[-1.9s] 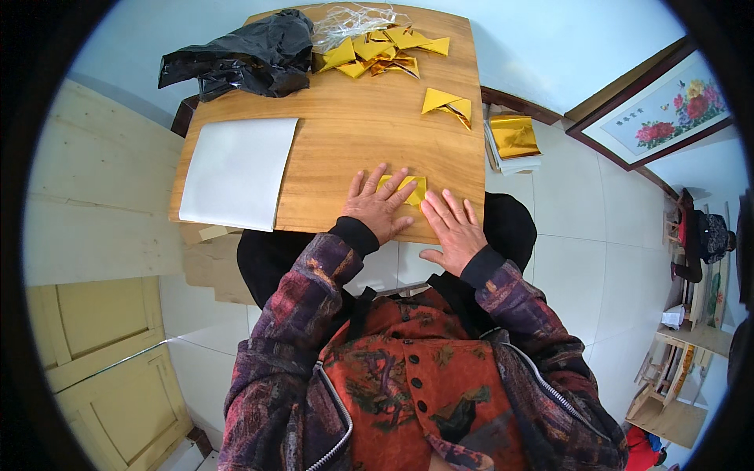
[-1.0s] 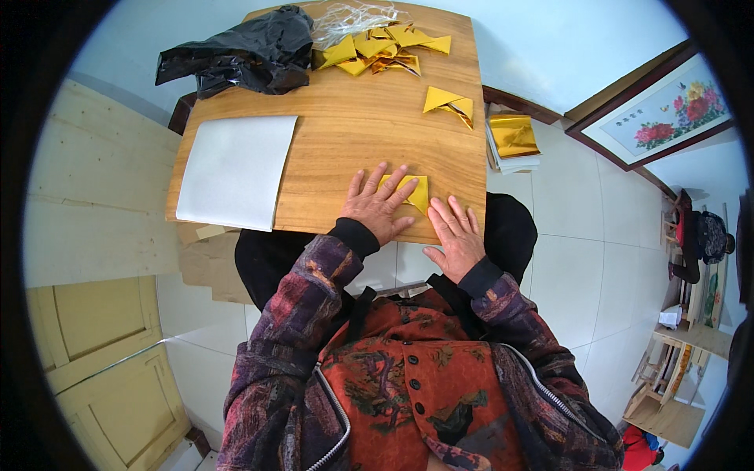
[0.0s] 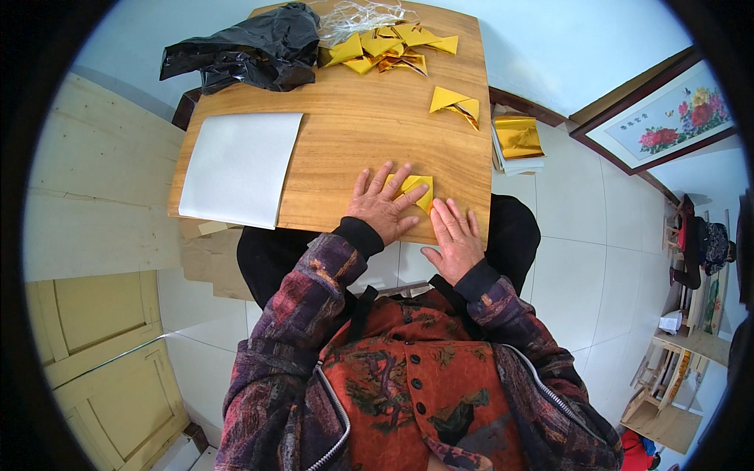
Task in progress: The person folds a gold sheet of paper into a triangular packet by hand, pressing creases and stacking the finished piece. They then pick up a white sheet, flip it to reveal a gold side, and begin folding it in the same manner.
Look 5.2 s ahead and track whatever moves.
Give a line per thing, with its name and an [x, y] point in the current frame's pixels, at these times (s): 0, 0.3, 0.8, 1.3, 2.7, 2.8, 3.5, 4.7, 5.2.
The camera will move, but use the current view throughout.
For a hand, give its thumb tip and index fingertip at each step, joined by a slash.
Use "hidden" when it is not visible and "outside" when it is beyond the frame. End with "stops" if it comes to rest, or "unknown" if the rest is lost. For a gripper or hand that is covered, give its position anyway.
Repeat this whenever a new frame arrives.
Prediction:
right hand: [425, 251]/[433, 210] [427, 250]/[432, 210] [434, 250]/[434, 211] [426, 257]/[429, 208] [436, 221]/[434, 186] [436, 220]/[434, 186] [430, 225]/[434, 200] [411, 239]/[423, 203] [410, 238]/[415, 207]

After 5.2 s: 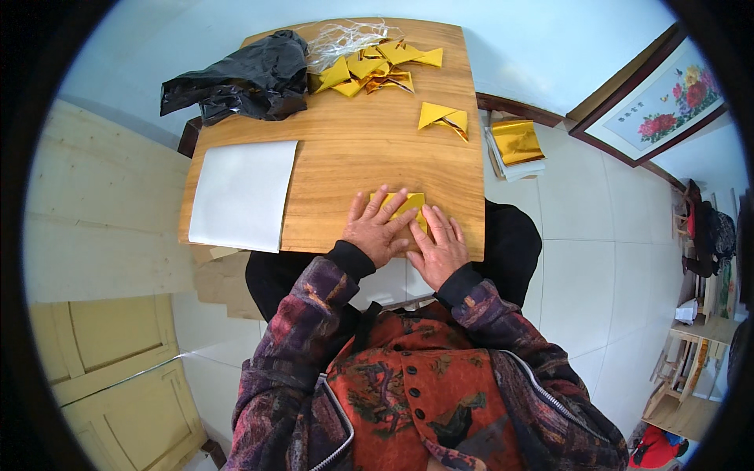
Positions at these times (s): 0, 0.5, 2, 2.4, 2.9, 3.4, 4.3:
left hand: [407, 242]/[413, 208] [406, 244]/[411, 210] [392, 257]/[391, 217] [410, 244]/[397, 201] [395, 252]/[386, 211] [395, 249]/[390, 210] [382, 257]/[380, 220]
right hand: [410, 254]/[412, 223] [415, 277]/[418, 235] [407, 244]/[408, 201] [405, 244]/[407, 202] [405, 246]/[407, 201] [422, 262]/[419, 219] [405, 240]/[409, 196]

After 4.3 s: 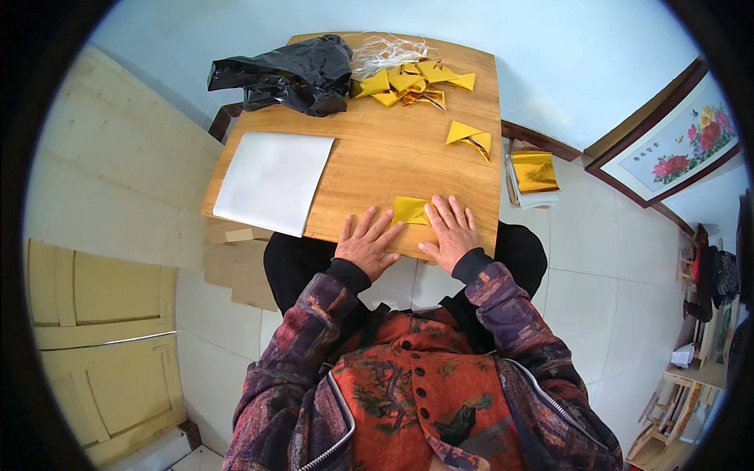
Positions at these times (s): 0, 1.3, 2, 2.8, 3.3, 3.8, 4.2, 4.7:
folded gold paper packet: [419, 211] [431, 266] [421, 281] [420, 273] [427, 240] [466, 106] [466, 98] [466, 98]
left hand: [397, 259]/[400, 223] [401, 269]/[404, 269] [402, 278]/[410, 272] [394, 266]/[399, 282] [388, 231]/[391, 219] [383, 238]/[385, 230] [385, 236]/[385, 221] [308, 245]/[288, 214]
right hand: [420, 246]/[429, 205] [444, 270]/[444, 263] [443, 274]/[439, 277] [431, 277]/[426, 271] [440, 248]/[436, 250] [474, 114]/[488, 115] [500, 173]/[500, 167] [443, 240]/[439, 230]

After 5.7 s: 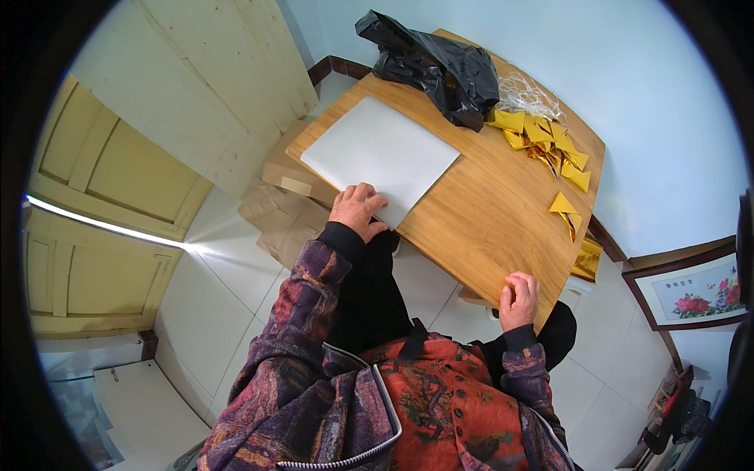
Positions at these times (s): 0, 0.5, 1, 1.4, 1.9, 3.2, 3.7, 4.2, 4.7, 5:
white-backed gold foil sheet: [379, 158] [380, 158] [381, 150] [381, 146] [490, 204] [504, 236] [506, 225] [503, 234] stops
left hand: [381, 228]/[383, 205] [379, 226]/[383, 206] [377, 205]/[376, 201] [373, 198]/[368, 198] [472, 253]/[480, 255] [447, 285]/[478, 253] [443, 279]/[476, 268] [436, 282]/[474, 260] [448, 288]/[467, 253] [455, 227]/[449, 190]

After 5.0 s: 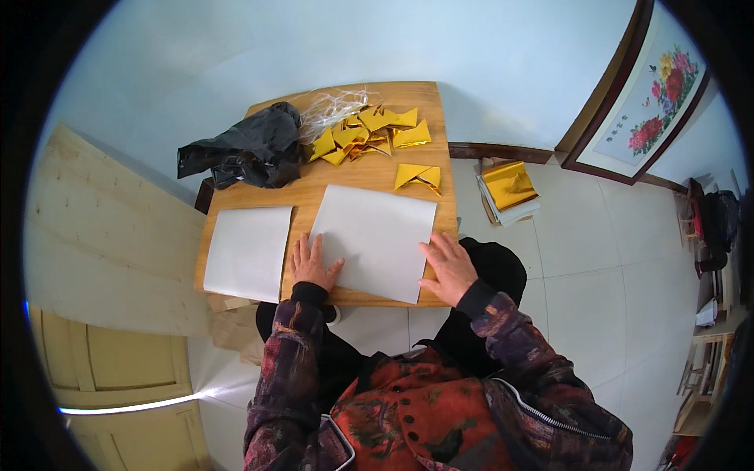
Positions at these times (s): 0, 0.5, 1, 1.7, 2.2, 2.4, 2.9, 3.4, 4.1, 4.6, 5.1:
folded gold paper packet: [418, 175] [418, 175] [388, 132] stops
white-backed gold foil sheet: [372, 241] [370, 245] [372, 247] [380, 245] [389, 254] [390, 254] [393, 258] [392, 250] [393, 254] stops
left hand: [341, 261]/[317, 236] [357, 298]/[334, 266] [360, 303]/[338, 271] [332, 276]/[319, 261] [360, 326]/[357, 280] [333, 314]/[353, 285] [324, 303]/[338, 291] [327, 258]/[328, 262] [332, 251]/[328, 260] [328, 259]/[323, 264] [328, 258]/[323, 265]
right hand: [421, 280]/[424, 246] [426, 243]/[430, 214] [395, 172]/[400, 151] [434, 274]/[434, 250] [443, 285]/[445, 262] [439, 307]/[443, 274] [456, 296]/[449, 282] [452, 259]/[460, 266] [454, 253]/[456, 248] stops

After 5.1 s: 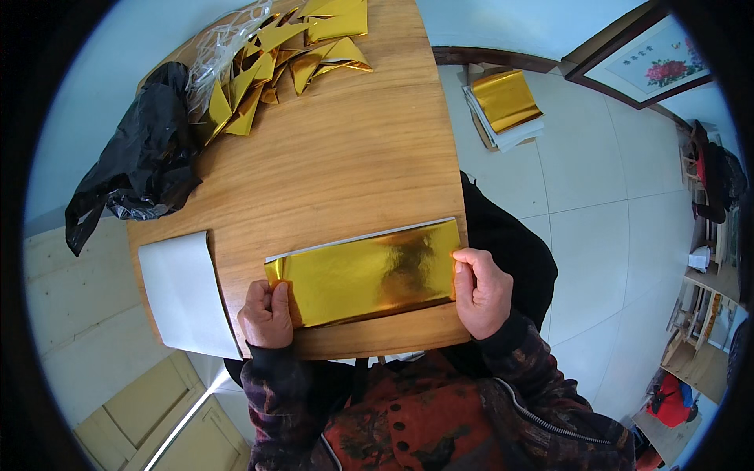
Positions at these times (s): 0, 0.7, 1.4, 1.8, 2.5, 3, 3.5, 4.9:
left hand: [279, 283]/[275, 293] [284, 283]/[279, 290] [283, 283]/[277, 290] [282, 283]/[277, 291] [282, 283]/[277, 292] [282, 284]/[276, 292] [281, 283]/[275, 291] [294, 282]/[287, 292]

